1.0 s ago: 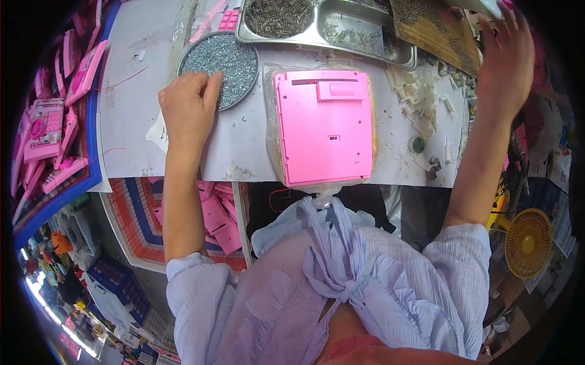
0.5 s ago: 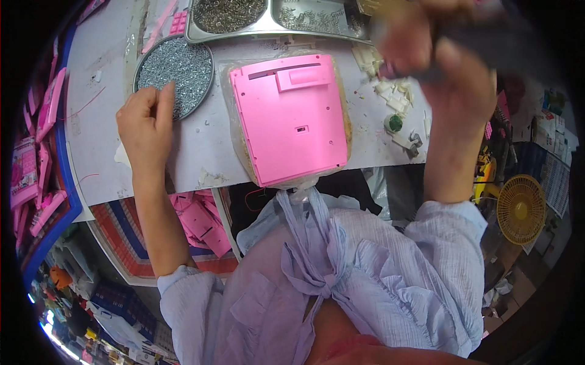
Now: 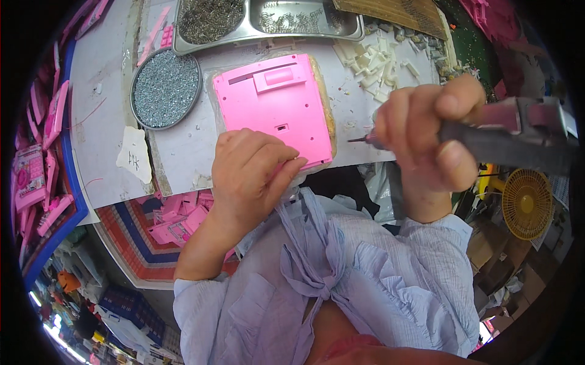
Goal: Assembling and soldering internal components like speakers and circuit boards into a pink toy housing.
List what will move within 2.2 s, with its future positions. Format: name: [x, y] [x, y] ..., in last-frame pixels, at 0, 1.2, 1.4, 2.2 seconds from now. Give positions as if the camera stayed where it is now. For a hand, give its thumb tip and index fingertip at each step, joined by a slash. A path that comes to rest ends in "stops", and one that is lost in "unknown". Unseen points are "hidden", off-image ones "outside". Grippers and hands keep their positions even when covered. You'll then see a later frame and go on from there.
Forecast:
electric screwdriver: [484, 137] [472, 165] [479, 166] [440, 136]
small silver screws: [298, 159] [321, 157] [315, 164] [287, 154]
left hand: [295, 161]/[292, 154] [319, 164]/[314, 152] [307, 166]/[304, 165] [280, 161]/[283, 151]
right hand: [457, 164]/[443, 85] [432, 214]/[432, 145] [444, 206]/[438, 135] [371, 161]/[358, 110]

